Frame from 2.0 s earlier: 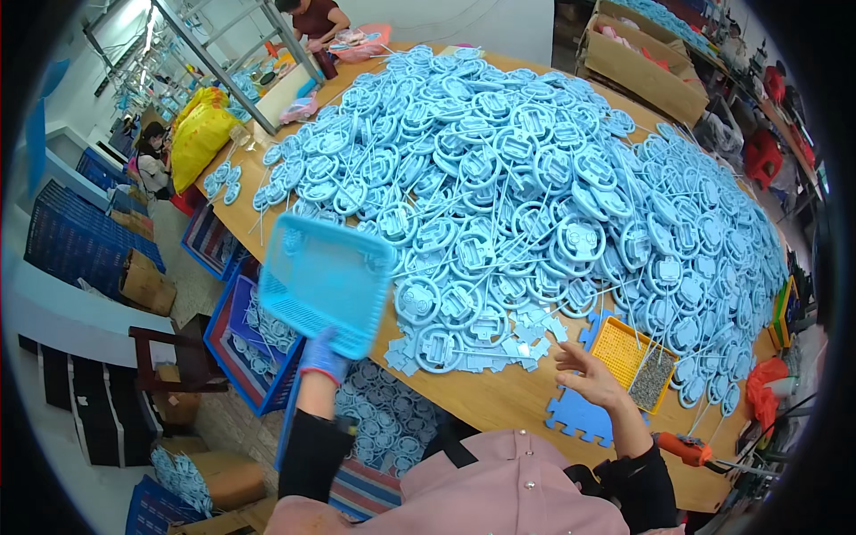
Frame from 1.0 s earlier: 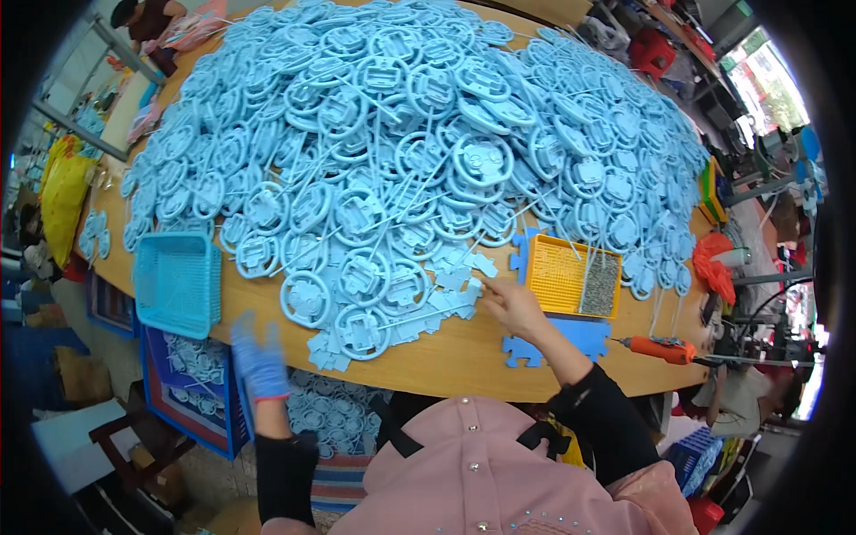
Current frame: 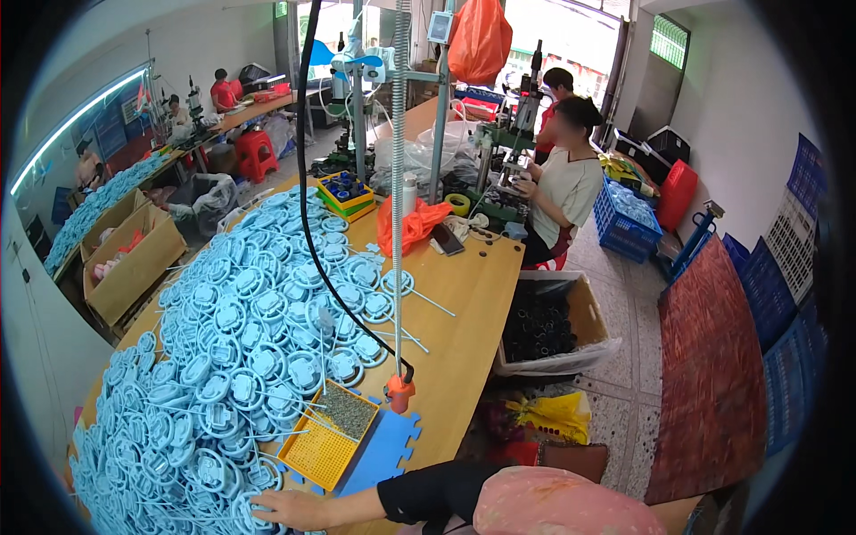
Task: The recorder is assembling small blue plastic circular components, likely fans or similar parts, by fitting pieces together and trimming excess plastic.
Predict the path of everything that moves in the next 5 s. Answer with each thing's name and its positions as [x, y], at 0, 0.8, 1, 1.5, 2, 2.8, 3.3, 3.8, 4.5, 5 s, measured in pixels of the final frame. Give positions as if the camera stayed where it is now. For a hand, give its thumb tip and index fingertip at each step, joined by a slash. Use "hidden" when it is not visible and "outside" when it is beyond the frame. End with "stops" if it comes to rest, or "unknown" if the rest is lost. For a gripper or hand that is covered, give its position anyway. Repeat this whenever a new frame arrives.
blue plastic wheel with rod: hidden [258, 489] [259, 487] [264, 480] [254, 459] [258, 403] [219, 390] hidden hidden hidden
blue plastic wheel with rod: hidden hidden hidden hidden hidden hidden hidden [259, 521] [251, 502] [246, 490]
small blue plastic cover: hidden [275, 487] [274, 484] [276, 479] [261, 460] [259, 404] hidden hidden hidden hidden
left hand: [265, 531]/[261, 514] [265, 504]/[256, 492] [267, 503]/[255, 493] [279, 488]/[266, 481] [254, 463]/[248, 454] [264, 408]/[249, 405] [228, 410]/[221, 389] [255, 528]/[256, 513] [265, 531]/[264, 521] [272, 504]/[267, 496]
right hand: [272, 521]/[257, 513] [278, 482]/[282, 484] [279, 479]/[282, 481] [262, 465]/[261, 457] [262, 449]/[263, 448] [266, 396]/[268, 393] [251, 391]/[251, 376] [284, 522]/[264, 522] [269, 497]/[270, 497] [256, 484]/[257, 480]

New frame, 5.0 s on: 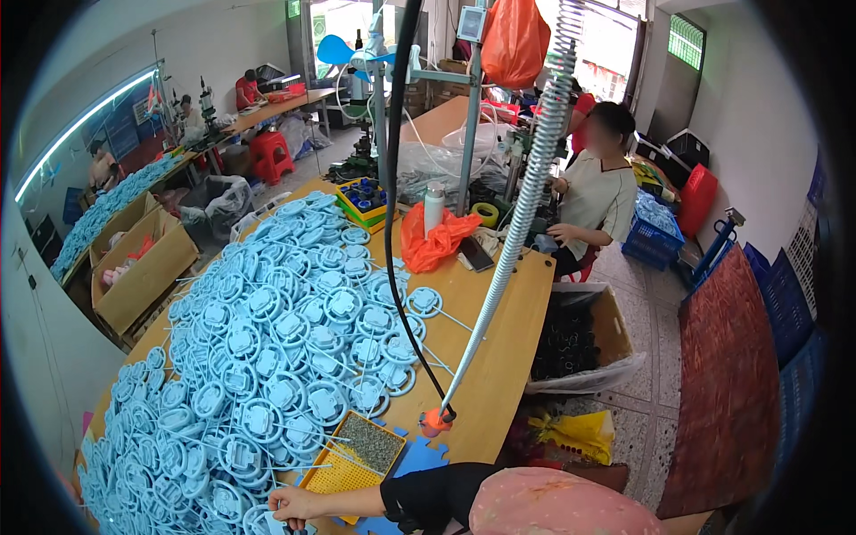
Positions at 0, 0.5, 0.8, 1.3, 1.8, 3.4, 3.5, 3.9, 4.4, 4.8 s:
blue plastic wheel with rod: [265, 522] [274, 518] [272, 515] [300, 371] [243, 373] hidden hidden hidden hidden hidden
blue plastic wheel with rod: hidden hidden hidden hidden hidden outside outside outside [279, 522] [256, 375]
small blue plastic cover: hidden hidden hidden hidden hidden outside outside outside [282, 522] hidden
left hand: outside/[286, 526] [294, 520]/[276, 513] [294, 517]/[269, 511] [317, 526]/[285, 518] outside outside outside outside [286, 523]/[272, 521] [256, 463]/[230, 465]
right hand: [275, 516]/[276, 511] [281, 519]/[282, 513] [276, 518]/[276, 504] [302, 400]/[298, 398] [249, 389]/[236, 365] outside outside outside [285, 514]/[284, 507] [279, 440]/[273, 431]

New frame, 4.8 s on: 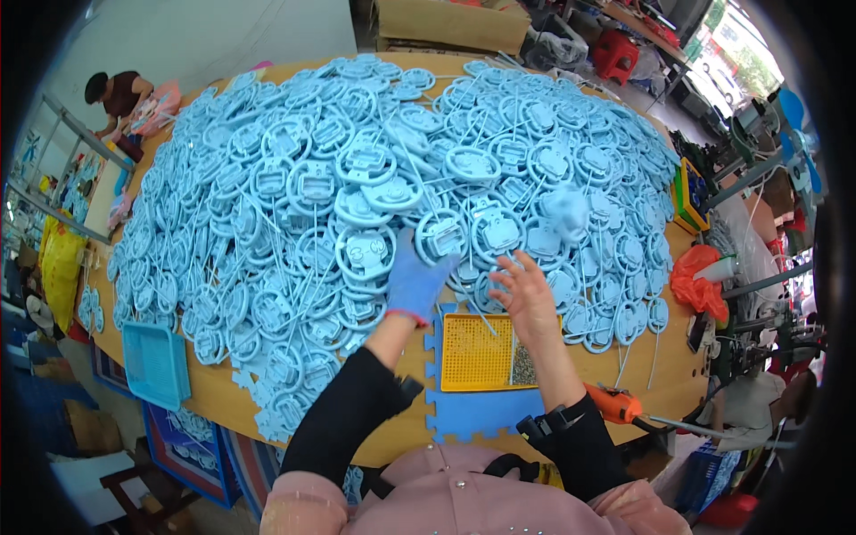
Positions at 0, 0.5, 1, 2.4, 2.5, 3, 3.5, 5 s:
blue plastic wheel with rod: hidden [339, 279] [348, 354] [386, 311] [386, 312] [442, 286] hidden hidden
small blue plastic cover: hidden hidden [367, 351] [398, 314] [396, 314] [442, 290] hidden hidden
left hand: [449, 259]/[415, 229] [341, 295]/[325, 269] [345, 360]/[332, 342] [390, 331]/[372, 309] [396, 332]/[376, 309] [452, 307]/[428, 266] [433, 313]/[419, 282] [363, 379]/[357, 353]
right hand: [511, 276]/[507, 260] [398, 354]/[391, 343] [383, 356]/[377, 346] [410, 316]/[410, 318] [407, 316]/[408, 317] [456, 286]/[456, 279] [481, 190]/[485, 155] [392, 389]/[384, 373]

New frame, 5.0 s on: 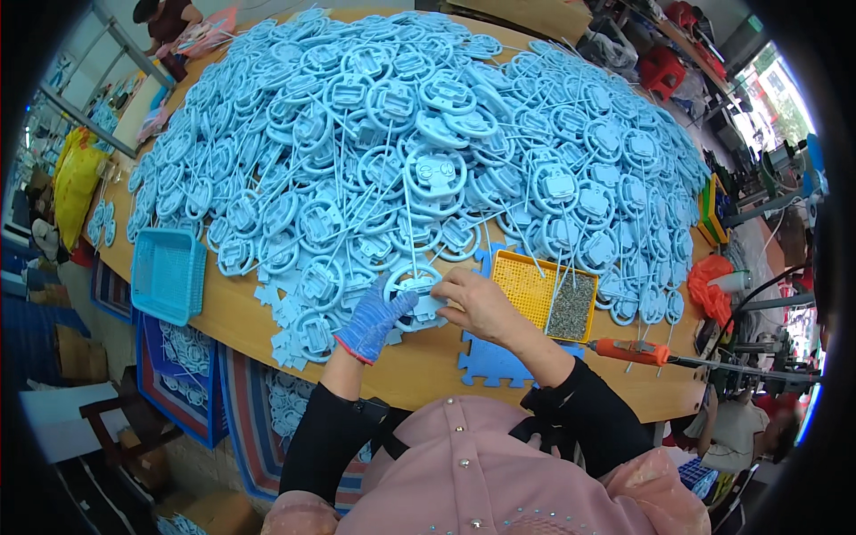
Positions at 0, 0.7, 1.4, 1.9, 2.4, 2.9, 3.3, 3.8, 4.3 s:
blue plastic wheel with rod: [415, 296] [471, 245] hidden hidden hidden hidden hidden hidden hidden
blue plastic wheel with rod: [435, 174] [435, 174] [377, 178] [359, 302] [400, 287] [413, 264] [433, 264] [538, 207] hidden
small blue plastic cover: hidden hidden hidden [414, 289] [413, 289] [421, 269] [433, 265] hidden hidden
left hand: [415, 298]/[408, 274] [468, 251]/[447, 222] [387, 194]/[388, 180] [328, 298]/[351, 286] [402, 300]/[390, 281] [416, 273]/[402, 256] [433, 272]/[417, 250] [358, 283]/[328, 269] [340, 289]/[313, 254]
right hand: [443, 313]/[439, 294] [487, 253]/[487, 247] [438, 314]/[441, 300] [422, 300]/[427, 281] [425, 296]/[429, 289] [436, 281]/[434, 255] [452, 258]/[453, 254] [545, 224]/[544, 215] [428, 303]/[430, 280]

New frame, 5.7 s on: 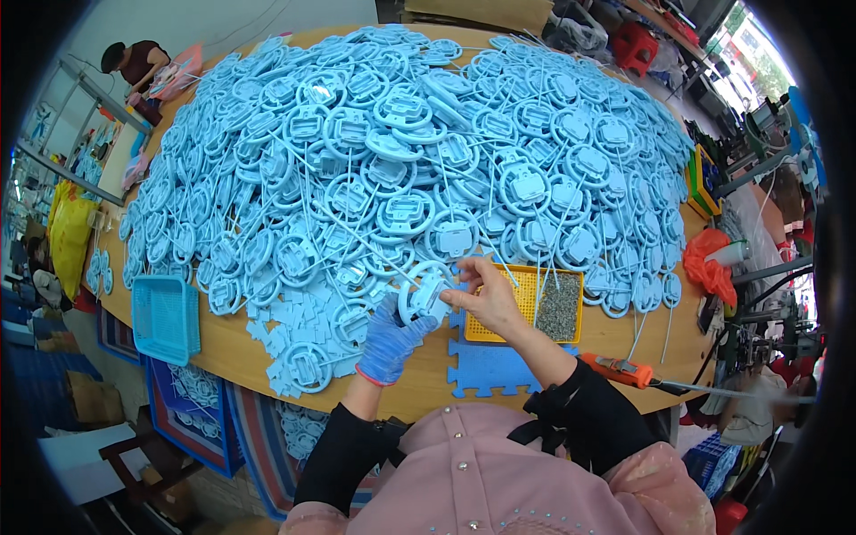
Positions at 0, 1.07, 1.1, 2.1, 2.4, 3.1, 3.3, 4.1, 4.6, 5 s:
blue plastic wheel with rod: [427, 294] [511, 227] [529, 215] hidden hidden hidden hidden hidden hidden hidden
blue plastic wheel with rod: hidden hidden hidden [383, 263] [317, 338] [402, 279] [413, 277] [500, 223] hidden hidden
small blue plastic cover: hidden hidden hidden hidden [401, 336] [417, 281] [422, 286] [499, 226] hidden hidden
left hand: [434, 319]/[421, 295] [461, 297]/[431, 260] [457, 297]/[426, 258] [370, 254]/[373, 252] [306, 355]/[303, 320] [410, 294]/[389, 272] [416, 295]/[398, 272] [513, 233]/[489, 204] [530, 194]/[521, 151] [510, 194]/[498, 161]
right hand: [450, 285]/[461, 271] [511, 248]/[508, 237] [531, 233]/[525, 222] [428, 323]/[425, 312] [410, 337]/[406, 325] [422, 288]/[426, 286] [433, 276]/[442, 262] [514, 230]/[513, 223] [528, 242]/[520, 232] [517, 247]/[519, 236]

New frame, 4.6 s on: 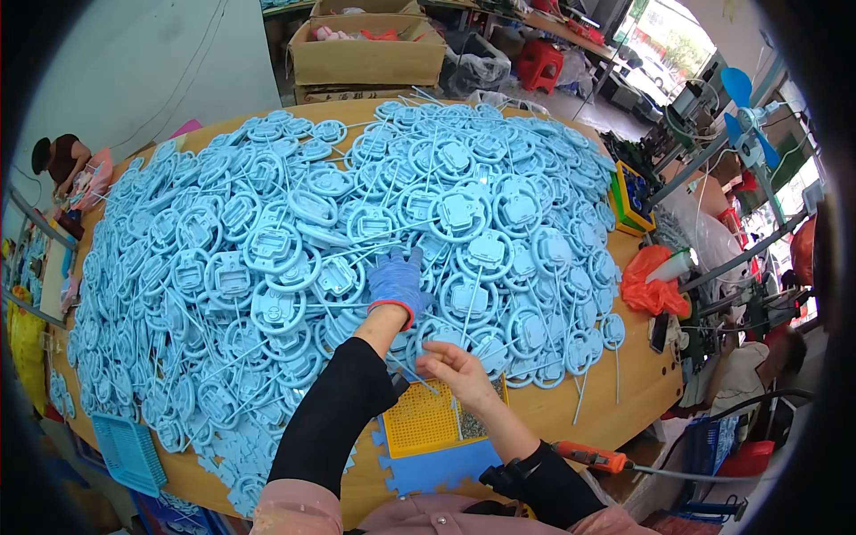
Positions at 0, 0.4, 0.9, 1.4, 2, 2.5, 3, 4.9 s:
blue plastic wheel with rod: hidden hidden [204, 470] [256, 504] [240, 452] [250, 458] [288, 453] [303, 470]
small blue plastic cover: hidden hidden hidden hidden hidden [326, 460] [298, 461] [303, 470]
left hand: [429, 297]/[413, 250] [404, 310]/[386, 274] [194, 482]/[192, 461] [248, 512]/[241, 495] [228, 460]/[232, 441] [247, 469]/[238, 448] [284, 470]/[275, 438] [303, 486]/[289, 451]
right hand: [430, 361]/[423, 346] [423, 360]/[426, 344] [345, 451]/[335, 435] [334, 482]/[329, 476] [344, 473]/[340, 459] [333, 458]/[334, 455] [303, 448]/[311, 437] [316, 474]/[315, 453]

